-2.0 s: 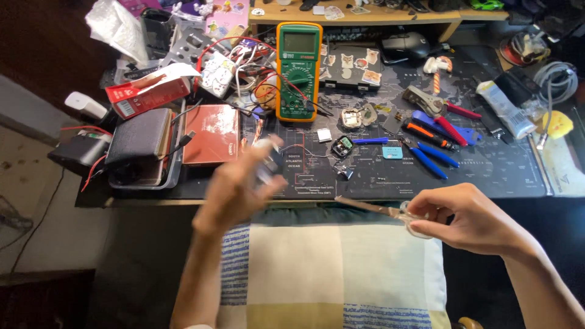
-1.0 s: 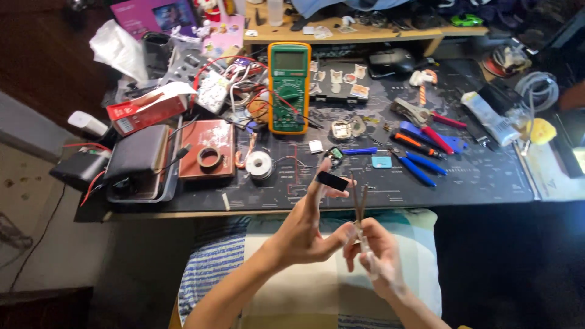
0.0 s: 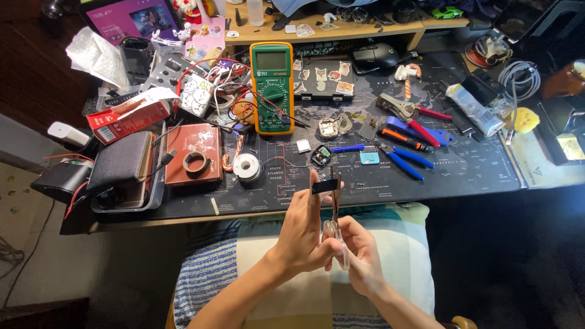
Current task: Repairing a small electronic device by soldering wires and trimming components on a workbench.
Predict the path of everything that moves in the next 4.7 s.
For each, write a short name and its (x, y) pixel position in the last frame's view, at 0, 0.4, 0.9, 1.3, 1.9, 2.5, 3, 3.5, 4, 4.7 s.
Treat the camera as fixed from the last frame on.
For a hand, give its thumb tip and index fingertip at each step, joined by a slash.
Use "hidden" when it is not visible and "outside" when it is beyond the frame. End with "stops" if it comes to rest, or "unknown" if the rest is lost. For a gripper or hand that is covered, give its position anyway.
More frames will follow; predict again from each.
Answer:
small scissors with clear handles: (335, 223) (336, 222) (339, 224) (344, 224) (346, 220) (341, 216) (342, 216) (364, 198) (383, 191) (393, 167)
strip of black tape: (324, 186) (325, 187) (327, 187) (293, 183) hidden hidden hidden hidden hidden hidden
small snippet of black tape: hidden hidden (342, 183) (351, 186) (349, 184) (334, 181) (333, 171) hidden hidden (319, 178)
left hand: (336, 248)/(313, 174) (336, 244)/(317, 175) (319, 230)/(313, 172) (299, 187)/(301, 185) (273, 190)/(262, 195) (290, 184)/(291, 179) (329, 174)/(333, 168) (338, 157)/(336, 162) (360, 168)/(357, 163) (316, 181)/(319, 179)
right hand: (336, 246)/(329, 240) (334, 241)/(336, 245) (334, 239)/(336, 241) (337, 235)/(339, 236) (340, 232)/(344, 230) (342, 233)/(346, 235) (345, 232)/(350, 240) (368, 214)/(371, 212) (391, 205)/(399, 198) (403, 173)/(401, 170)

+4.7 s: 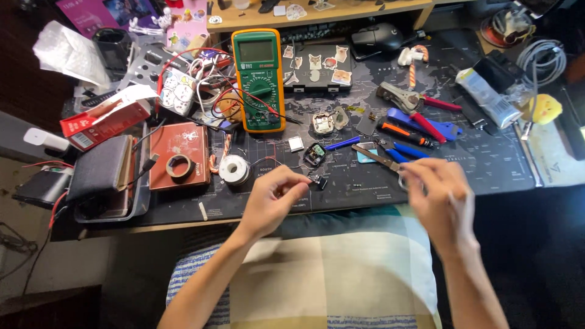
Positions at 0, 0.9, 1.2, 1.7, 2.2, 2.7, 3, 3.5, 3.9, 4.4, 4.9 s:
small snippet of black tape: (310, 182) (346, 165) (347, 151) (319, 104) (306, 121) (302, 122) (304, 123) (309, 121) hidden hidden hidden
small electronic component with wires: (320, 182) (322, 179) (325, 163) (315, 120) (301, 123) (299, 122) (301, 123) (307, 125) (309, 130) stops
left hand: (306, 185)/(310, 183) (313, 183)/(325, 165) (317, 165)/(324, 157) (308, 127)/(303, 101) (299, 132)/(295, 123) (297, 128)/(294, 123) (299, 129)/(296, 124) (306, 133)/(304, 130) stops
right hand: (403, 174)/(401, 172) (351, 164)/(348, 164) (348, 160)/(351, 146) (326, 111)/(341, 90) (314, 130)/(322, 121) (309, 134)/(316, 126) (311, 133)/(316, 127) (317, 127)/(317, 126) (316, 129)/(314, 129) (314, 129)/(317, 129) (314, 130)/(319, 127)

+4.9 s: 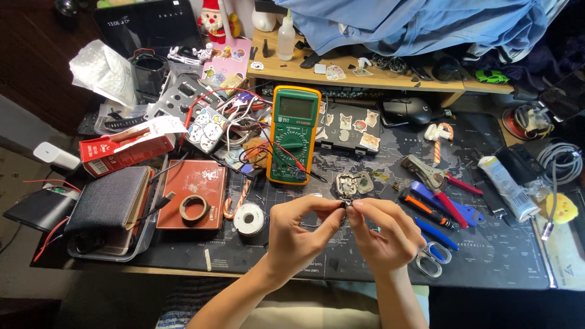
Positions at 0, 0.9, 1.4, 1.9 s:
small electronic component with wires: (346, 203) (362, 221) (355, 219) (348, 218)
left hand: (342, 212)/(341, 206) (349, 228)/(352, 221) (348, 226)/(347, 219) (345, 225)/(340, 230)
right hand: (353, 208)/(359, 206) (365, 228)/(379, 227) (362, 221)/(367, 219) (356, 220)/(362, 217)

